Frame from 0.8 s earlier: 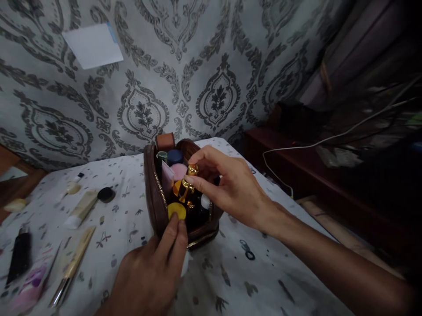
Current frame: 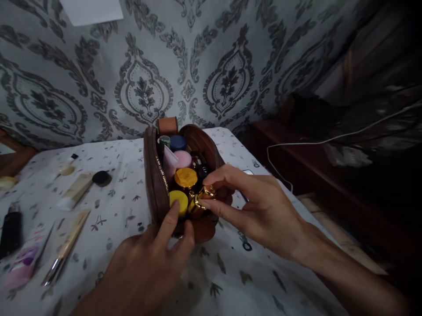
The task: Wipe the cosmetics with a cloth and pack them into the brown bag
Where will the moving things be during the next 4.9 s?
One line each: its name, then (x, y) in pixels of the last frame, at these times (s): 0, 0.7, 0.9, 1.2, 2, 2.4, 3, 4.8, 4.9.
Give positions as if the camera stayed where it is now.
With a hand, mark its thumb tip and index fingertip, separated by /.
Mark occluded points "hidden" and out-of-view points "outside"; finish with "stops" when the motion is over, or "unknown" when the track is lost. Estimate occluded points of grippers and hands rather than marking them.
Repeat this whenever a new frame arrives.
white cloth: hidden hidden (181, 262) (181, 266) (68, 202) (55, 204) outside hidden outside
beige tube with white cap: (76, 190) (76, 190) (76, 190) (76, 190) (76, 190) (49, 189) (130, 267) outside outside
left hand: (165, 241)/(188, 225) (153, 249)/(185, 222) (150, 250)/(186, 219) (145, 257)/(188, 219) (57, 210)/(59, 194) (35, 211)/(41, 202) (113, 314)/(115, 271) unknown
right hand: (203, 199)/(202, 189) (199, 191)/(188, 180) (198, 192)/(187, 178) (199, 188)/(186, 174) (129, 307)/outside (106, 303)/outside (131, 309)/(116, 270) outside outside

